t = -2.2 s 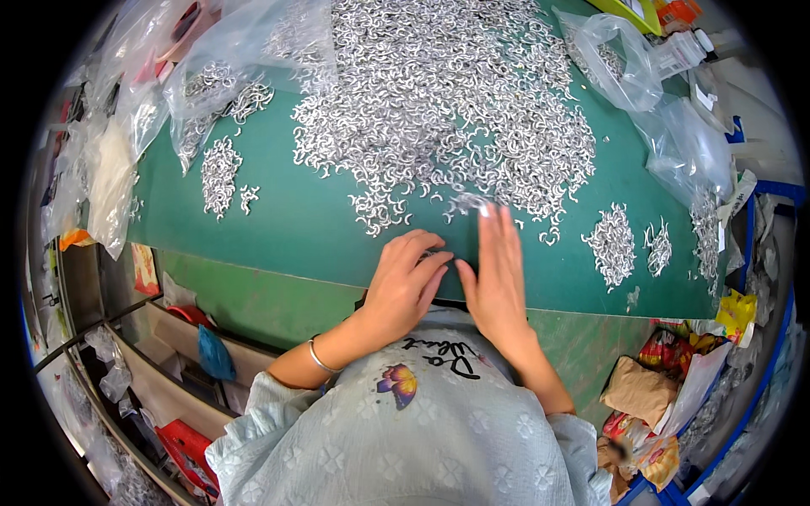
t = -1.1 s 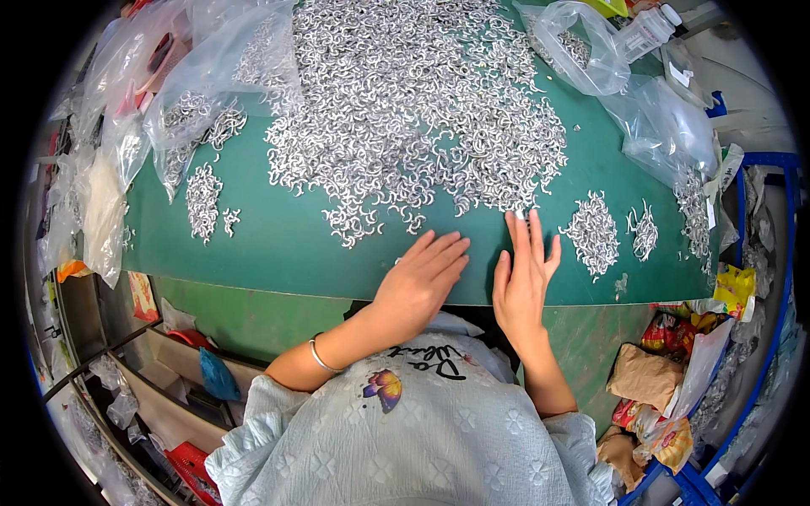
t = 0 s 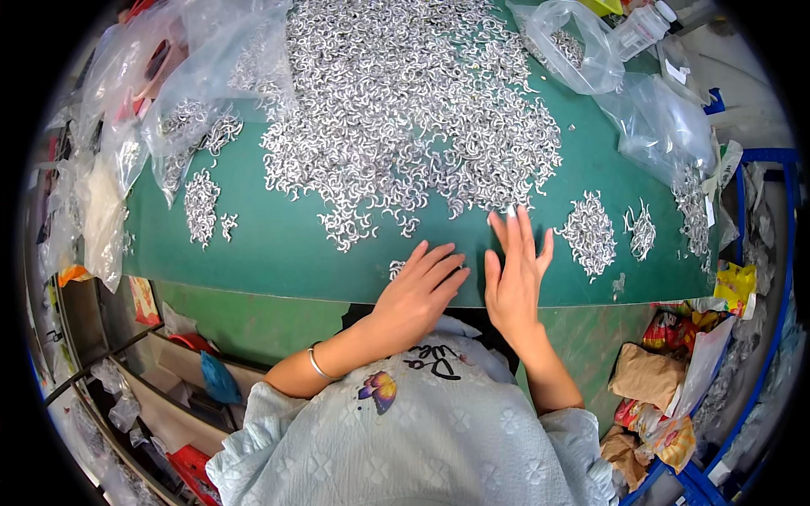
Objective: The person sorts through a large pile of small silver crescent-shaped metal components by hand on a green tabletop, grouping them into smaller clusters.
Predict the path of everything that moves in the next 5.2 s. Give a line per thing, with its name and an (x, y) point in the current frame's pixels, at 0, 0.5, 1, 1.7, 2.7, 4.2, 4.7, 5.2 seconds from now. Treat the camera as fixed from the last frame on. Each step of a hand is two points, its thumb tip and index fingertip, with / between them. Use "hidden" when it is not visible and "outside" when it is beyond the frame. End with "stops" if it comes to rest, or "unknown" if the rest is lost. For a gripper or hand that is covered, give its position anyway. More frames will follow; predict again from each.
small bunch of silver crescent pieces: (397, 269) (397, 270) hidden hidden (434, 270) hidden (447, 264) (446, 265)
left hand: (447, 295)/(467, 269) (459, 285)/(471, 259) (444, 288)/(448, 273) (447, 287)/(457, 266) (429, 229)/(441, 204) (438, 257)/(452, 227) (434, 269)/(453, 238) (447, 267)/(461, 238)
right hand: (486, 255)/(504, 217) (481, 274)/(493, 234) (488, 241)/(501, 206) (469, 270)/(478, 230) (486, 245)/(495, 212) (476, 267)/(478, 236) (470, 281)/(475, 247) (471, 287)/(480, 246)

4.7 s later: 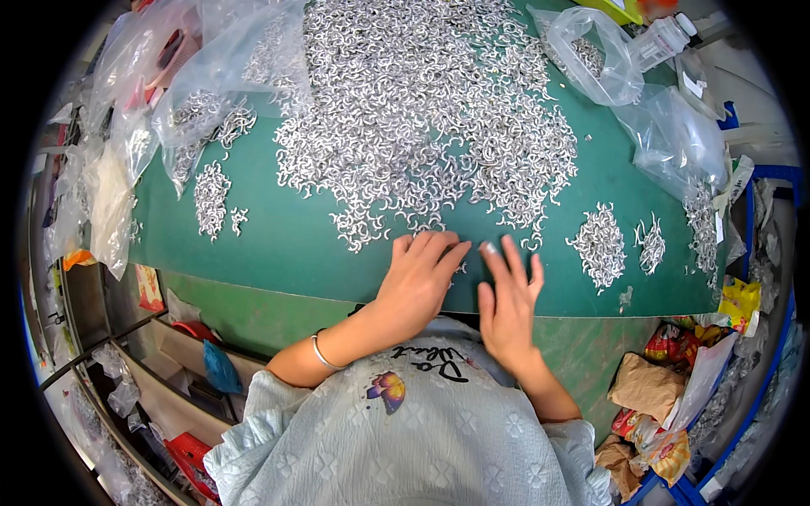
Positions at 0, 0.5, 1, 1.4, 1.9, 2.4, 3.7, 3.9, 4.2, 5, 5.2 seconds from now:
left hand: (445, 273)/(466, 244) (458, 272)/(473, 243) (449, 255)/(464, 225) (438, 239)/(454, 208) (437, 242)/(452, 215) (426, 244)/(448, 220) (401, 252)/(430, 221) (405, 251)/(435, 220) (423, 250)/(462, 215) (437, 287)/(469, 258) (443, 293)/(476, 265)
right hand: (480, 287)/(486, 253) (480, 293)/(492, 253) (478, 272)/(489, 233) (478, 247)/(487, 207) (491, 242)/(505, 208) (484, 238)/(501, 195) (470, 271)/(477, 226) (483, 261)/(492, 228) (491, 258)/(497, 228) (489, 254)/(493, 223) (502, 247)/(519, 213)

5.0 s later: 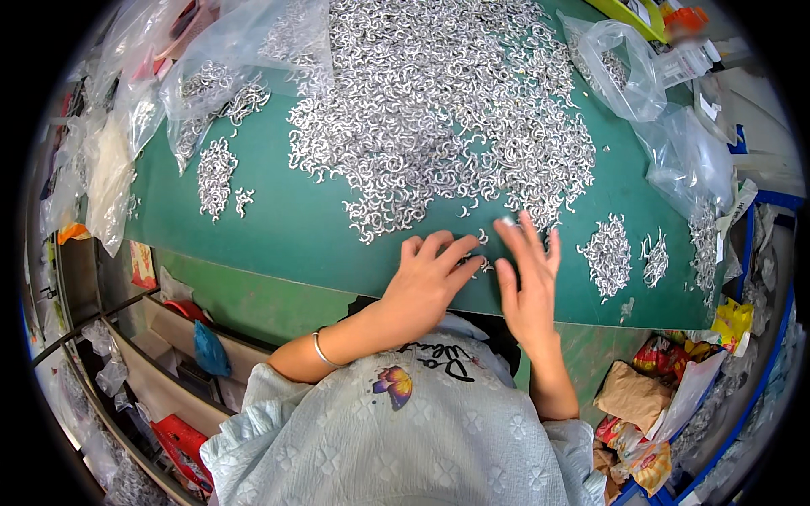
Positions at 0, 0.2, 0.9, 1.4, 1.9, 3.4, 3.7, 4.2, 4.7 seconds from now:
small bunch of silver crescent pieces: (476, 266) (475, 267) (472, 270) (468, 274) (468, 274) hidden (442, 274) (466, 261) (475, 254)
left hand: (445, 284)/(481, 257) (451, 290)/(486, 265) (442, 281)/(476, 257) (444, 273)/(480, 244) (429, 265)/(465, 238) (410, 267)/(415, 245) (413, 266)/(418, 244) (409, 262)/(413, 238) (440, 251)/(467, 235)
right hand: (501, 255)/(508, 224) (514, 248)/(534, 216) (505, 242)/(518, 208) (496, 285)/(502, 250) (481, 296)/(500, 250) (434, 285)/(433, 253) (427, 273)/(434, 233) (448, 258)/(480, 221) (464, 245)/(510, 215)

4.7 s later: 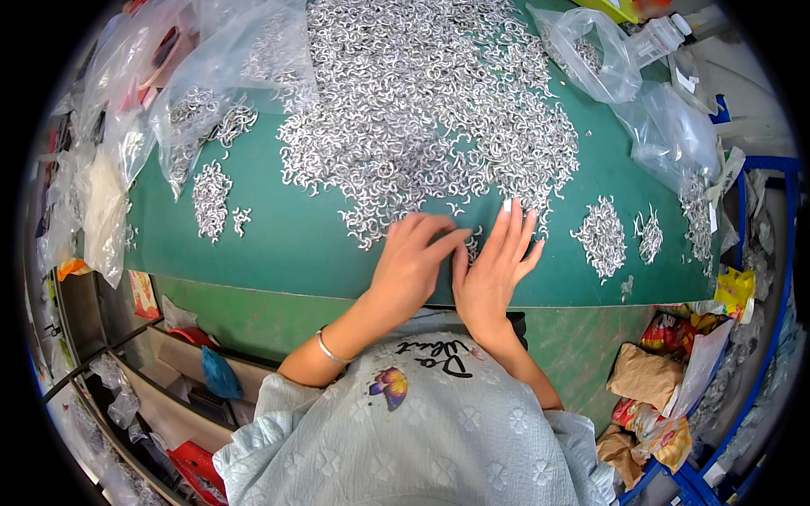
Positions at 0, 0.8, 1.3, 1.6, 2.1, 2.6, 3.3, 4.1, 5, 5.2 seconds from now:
small bunch of silver crescent pieces: (472, 248) (472, 261) (477, 265) (471, 289) (533, 269) (584, 251) hidden hidden hidden hidden
left hand: (438, 251)/(463, 232) (459, 263)/(482, 232) (456, 330)/(475, 323) (451, 277)/(481, 290) (465, 287)/(489, 302) (568, 224)/(583, 235) (566, 217)/(588, 195) (592, 237)/(607, 203) (581, 293)/(602, 281) (527, 260)/(553, 248)
right hand: (461, 242)/(502, 208) (489, 244)/(523, 210) (478, 270)/(485, 226) (467, 301)/(464, 262) (471, 338)/(469, 318) (613, 273)/(643, 267) (584, 242)/(623, 232) (622, 253)/(625, 234) (627, 237)/(630, 214) (618, 256)/(625, 238)

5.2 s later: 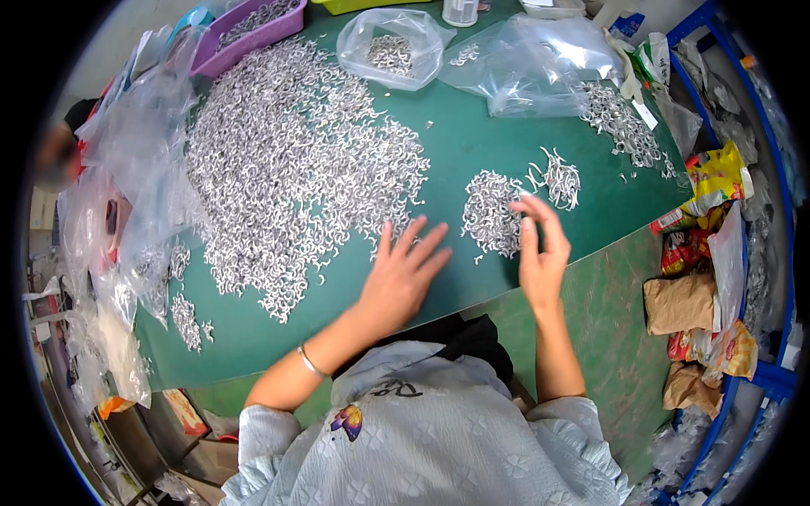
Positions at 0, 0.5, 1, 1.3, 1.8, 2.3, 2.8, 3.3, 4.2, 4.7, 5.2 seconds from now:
single silver crescent piece: hidden hidden hidden hidden (352, 257) (351, 261) (353, 278) hidden hidden hidden hidden
single silver crescent piece: hidden hidden hidden hidden hidden hidden hidden hidden hidden (348, 300) (359, 280)
left hand: (429, 273)/(447, 251) (339, 264)/(349, 242) (304, 277)/(308, 254) (348, 275)/(336, 249) (354, 263)/(344, 251) (346, 268)/(344, 258) (347, 286)/(344, 277) (325, 281)/(317, 269) (357, 329)/(353, 298) (351, 309)/(344, 289) (356, 291)/(354, 276)
right hand: (521, 222)/(519, 201) (381, 280)/(374, 241) (382, 241)/(369, 205) (398, 275)/(381, 248) (390, 266)/(383, 243) (386, 268)/(378, 247) (359, 286)/(354, 271) (378, 294)/(368, 279) (388, 269)/(374, 241) (381, 281)/(365, 257) (391, 280)/(384, 262)

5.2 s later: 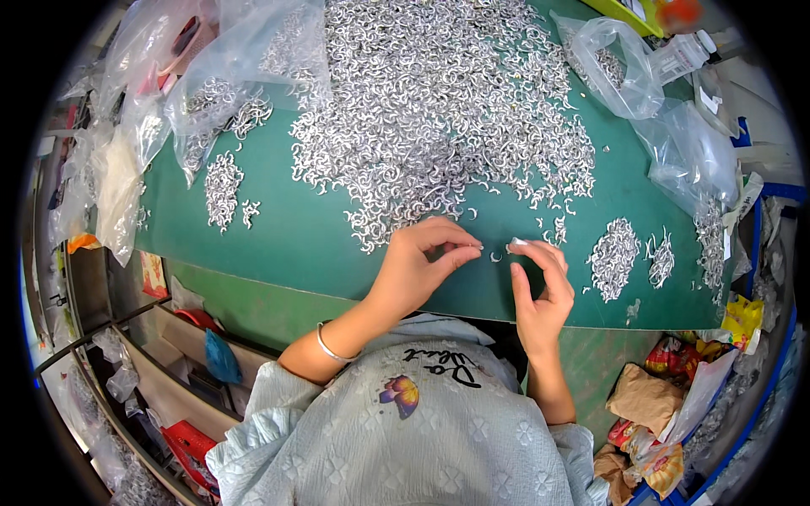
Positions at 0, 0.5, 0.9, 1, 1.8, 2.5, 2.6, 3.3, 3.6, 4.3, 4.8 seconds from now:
single silver crescent piece: (480, 249) (490, 279) (491, 282) (491, 278) hidden hidden hidden hidden hidden hidden hidden
left hand: (470, 258)/(476, 242) (485, 288)/(488, 270) (483, 291)/(488, 273) (482, 286)/(486, 270) (533, 105)/(541, 87) (390, 211)/(431, 183) (403, 236)/(437, 206) (412, 267)/(418, 239) (405, 268)/(413, 241) (439, 260)/(452, 242) (448, 264)/(455, 254)
right hand: (509, 266)/(517, 248) (485, 286)/(497, 269) (486, 285)/(498, 272) (488, 279)/(498, 268) (513, 250)/(512, 237) (505, 244)/(506, 219) (496, 248)/(493, 222) (467, 250)/(473, 209) (459, 283)/(460, 237) (479, 272)/(486, 247) (491, 268)/(497, 246)

